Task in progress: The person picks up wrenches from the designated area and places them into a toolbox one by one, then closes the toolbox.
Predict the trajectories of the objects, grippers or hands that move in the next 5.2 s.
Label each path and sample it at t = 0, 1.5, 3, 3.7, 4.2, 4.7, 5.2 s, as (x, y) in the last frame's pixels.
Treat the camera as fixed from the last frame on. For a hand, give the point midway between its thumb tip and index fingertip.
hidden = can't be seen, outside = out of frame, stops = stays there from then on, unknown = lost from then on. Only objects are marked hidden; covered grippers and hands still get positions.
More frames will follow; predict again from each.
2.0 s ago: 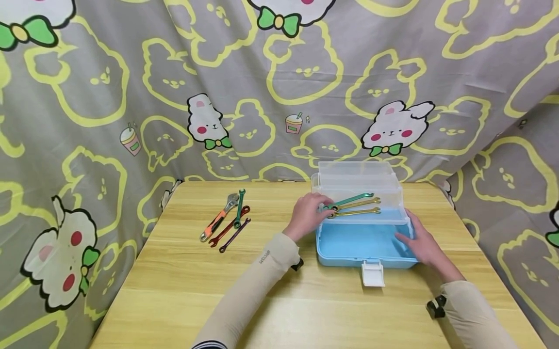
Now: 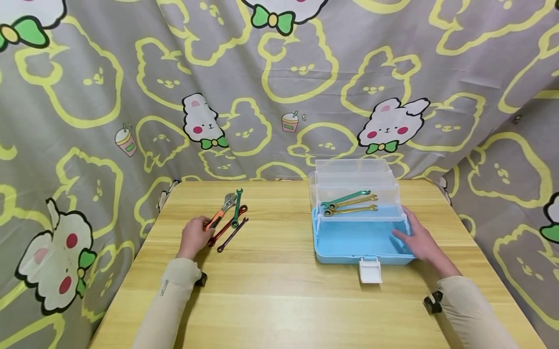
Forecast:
adjustable wrench with orange handle: (218, 216) (210, 208) (270, 202) (318, 203) (344, 204) (344, 206) (345, 200)
left hand: (210, 225) (204, 215) (261, 210) (310, 210) (337, 210) (339, 212) (341, 206)

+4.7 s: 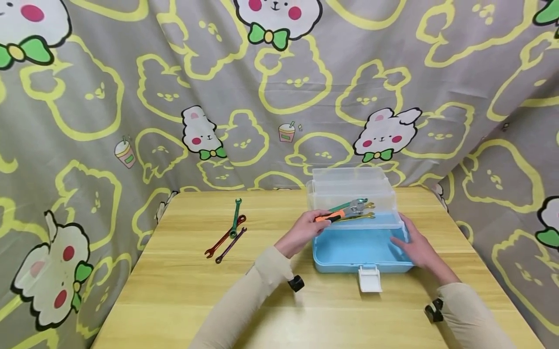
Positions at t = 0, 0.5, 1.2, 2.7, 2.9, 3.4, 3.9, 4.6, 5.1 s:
adjustable wrench with orange handle: (341, 212) (342, 207) (346, 206) (350, 205) stops
left hand: (336, 219) (338, 213) (336, 212) (333, 212) (334, 211) (336, 210) (334, 209) stops

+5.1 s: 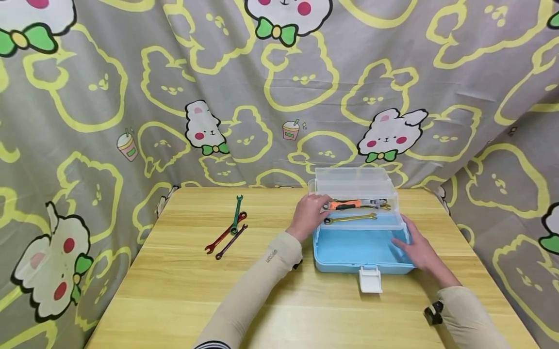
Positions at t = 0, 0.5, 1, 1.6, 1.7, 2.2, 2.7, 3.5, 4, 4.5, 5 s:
red combination wrench: (225, 232) (225, 232) (225, 232) (228, 230) (228, 230) (227, 230) (225, 232) (226, 233) (233, 225) (249, 218) (277, 218)
left hand: (334, 207) (298, 207) (237, 229) (219, 240) (218, 241) (212, 248) (215, 244) (211, 240) (217, 235) (226, 231) (252, 228)

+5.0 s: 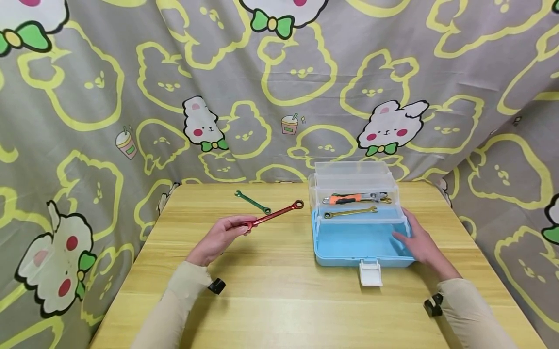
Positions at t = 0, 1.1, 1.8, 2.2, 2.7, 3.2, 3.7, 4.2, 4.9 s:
red combination wrench: (273, 214) (323, 213) (338, 215) (347, 214) (354, 212) (356, 213) (361, 214) stops
left hand: (251, 224) (302, 216) (321, 212) (327, 210) (333, 213) (339, 215) (341, 216) (341, 217) (335, 216)

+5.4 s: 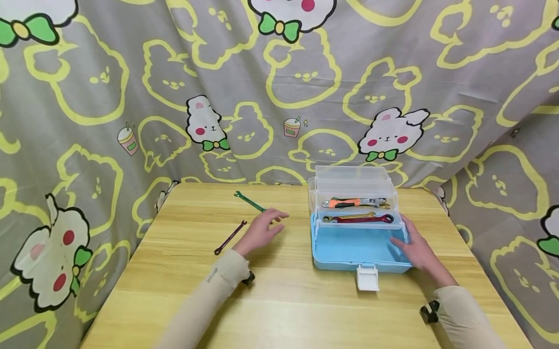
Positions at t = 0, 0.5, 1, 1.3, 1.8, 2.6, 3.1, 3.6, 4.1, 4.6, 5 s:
purple combination wrench: (231, 238) (231, 238) (231, 237) (231, 237) (232, 237) (233, 235) (237, 232) (237, 229) (239, 230) (243, 221) (251, 212)
left hand: (287, 222) (239, 232) (221, 250) (225, 249) (224, 250) (218, 249) (222, 242) (222, 236) (225, 234) (225, 227) (231, 217)

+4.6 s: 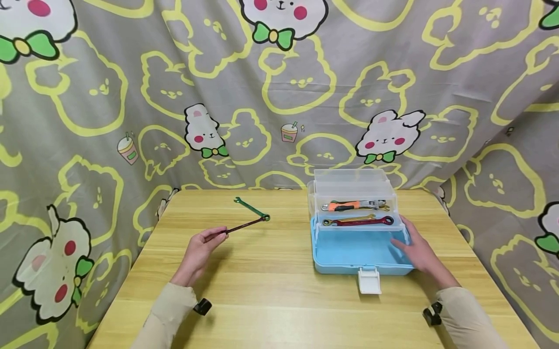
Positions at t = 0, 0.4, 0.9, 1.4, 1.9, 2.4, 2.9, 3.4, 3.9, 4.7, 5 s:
purple combination wrench: (242, 226) (250, 217) (280, 199) (305, 189) (318, 189) (325, 188) (331, 187) (337, 187) stops
left hand: (224, 233) (231, 223) (262, 203) (289, 191) (303, 188) (311, 185) (317, 187) (322, 187) (321, 188) (276, 211) (272, 218)

